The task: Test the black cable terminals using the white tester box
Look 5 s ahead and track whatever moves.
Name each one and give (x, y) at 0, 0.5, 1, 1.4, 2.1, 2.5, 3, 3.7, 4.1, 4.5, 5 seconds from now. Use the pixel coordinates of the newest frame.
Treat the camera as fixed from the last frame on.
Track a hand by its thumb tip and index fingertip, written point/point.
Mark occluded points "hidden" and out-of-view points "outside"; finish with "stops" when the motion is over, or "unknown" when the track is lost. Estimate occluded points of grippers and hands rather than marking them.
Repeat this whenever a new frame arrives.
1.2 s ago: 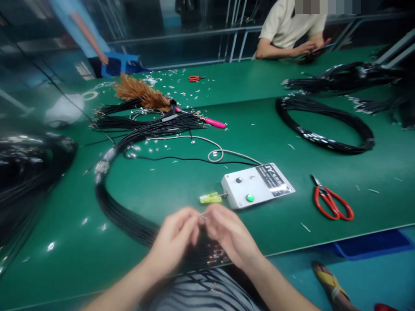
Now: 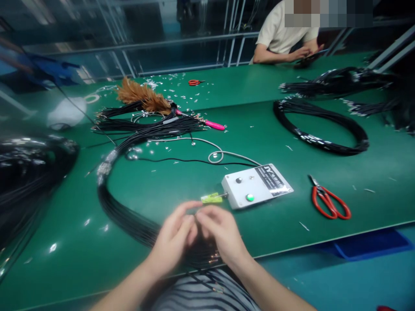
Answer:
black cable with terminal: (195, 215) (198, 214) (199, 215) (196, 206) (199, 203) (200, 202) (194, 204) (151, 196) (155, 195) stops
left hand: (196, 213)/(201, 206) (198, 211)/(197, 213) (199, 215)/(203, 222) (195, 204)/(198, 209) (198, 199)/(201, 205) (199, 200)/(201, 205) (192, 201)/(193, 206) (189, 181)/(188, 177) (207, 238)/(209, 246) (204, 232)/(207, 236) (209, 227)/(211, 235)
right hand: (196, 214)/(198, 220) (202, 214)/(203, 220) (204, 217)/(207, 220) (214, 199)/(212, 193) (213, 196)/(216, 199) (262, 204)/(256, 200) (257, 210)/(252, 213) (239, 257)/(232, 257) (227, 278)/(216, 281) (225, 248)/(218, 240) (218, 221)/(214, 222)

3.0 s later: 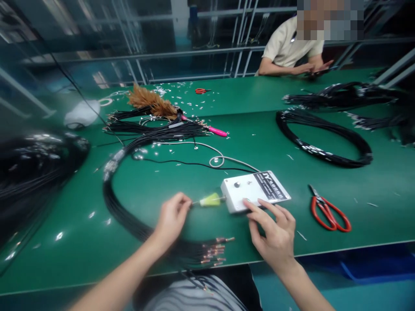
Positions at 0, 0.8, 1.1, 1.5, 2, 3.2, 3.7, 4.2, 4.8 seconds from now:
black cable with terminal: (192, 204) (150, 194) (156, 192) stops
black cable with terminal: hidden hidden hidden (203, 233) (205, 227) (200, 223) stops
left hand: (191, 201)/(191, 206) (189, 181)/(188, 178) (203, 238)/(205, 247) (200, 231)/(203, 235) (204, 226)/(206, 233) (200, 222)/(201, 218) (199, 223)/(197, 213) (199, 224)/(203, 218) (203, 225)/(208, 220)
right hand: (252, 214)/(248, 216) (233, 259)/(225, 258) (220, 278)/(209, 280) (219, 247)/(212, 239) (213, 220)/(210, 221) (204, 220)/(204, 230) (203, 220)/(203, 229) (199, 226)/(198, 229) (202, 225)/(201, 233)

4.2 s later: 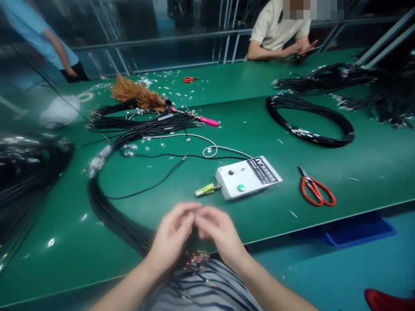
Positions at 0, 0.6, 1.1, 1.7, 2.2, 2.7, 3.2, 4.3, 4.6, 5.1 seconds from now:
black cable with terminal: (195, 214) (198, 215) (198, 212) (193, 201) (192, 194) (194, 194) (194, 194) (155, 181) stops
black cable with terminal: hidden hidden hidden hidden hidden hidden hidden (202, 240) (200, 227) (197, 219)
left hand: (197, 214)/(200, 208) (200, 214)/(205, 210) (195, 210)/(197, 214) (191, 200)/(193, 206) (191, 192)/(192, 198) (193, 192)/(195, 197) (195, 193)/(195, 197) (199, 239)/(201, 243) (197, 228)/(202, 234) (196, 221)/(198, 229)
right hand: (197, 216)/(196, 219) (199, 214)/(199, 222) (205, 214)/(203, 216) (209, 196)/(206, 191) (210, 186)/(206, 188) (209, 188)/(207, 188) (252, 202)/(247, 203) (227, 223)/(221, 220) (206, 219)/(204, 219) (207, 217)/(203, 220)

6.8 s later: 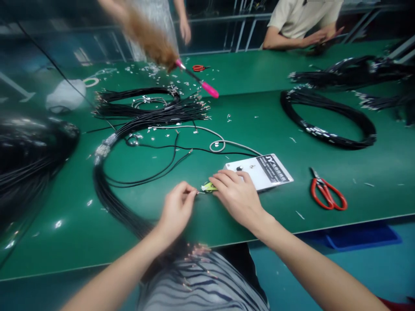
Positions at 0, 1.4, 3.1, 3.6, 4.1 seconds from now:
black cable with terminal: (197, 193) (199, 189) (170, 166) stops
right hand: (216, 187)/(211, 181) (227, 188)/(224, 180) unknown

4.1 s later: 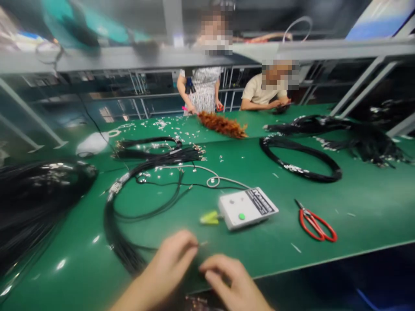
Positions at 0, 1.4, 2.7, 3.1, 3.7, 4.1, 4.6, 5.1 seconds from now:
black cable with terminal: (198, 246) (200, 248) hidden hidden hidden (200, 241) (196, 228) (198, 227)
right hand: (208, 265)/(203, 269) (203, 244)/(204, 245) unknown

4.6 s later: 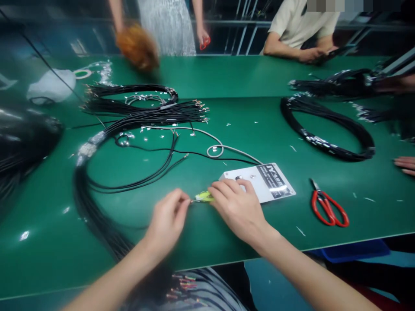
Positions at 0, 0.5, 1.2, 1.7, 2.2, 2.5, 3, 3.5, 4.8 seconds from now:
black cable with terminal: (191, 201) (193, 199) (194, 199) (193, 199) (187, 199) (165, 164) (150, 195) stops
black cable with terminal: hidden hidden hidden hidden hidden hidden hidden (183, 243) (204, 237)
left hand: (189, 200)/(191, 206) (190, 198)/(192, 203) (192, 198)/(193, 203) (191, 197)/(192, 202) (186, 199)/(185, 205) (161, 157)/(163, 160) (168, 274)/(172, 274) (179, 250)/(180, 251) (199, 242)/(203, 254)
right hand: (213, 195)/(210, 190) (216, 191)/(211, 192) (214, 191)/(211, 190) (249, 205)/(245, 199) (250, 215)/(248, 213) (239, 234)/(230, 232) (236, 233)/(227, 230) (216, 244)/(208, 238) (218, 229)/(210, 230)

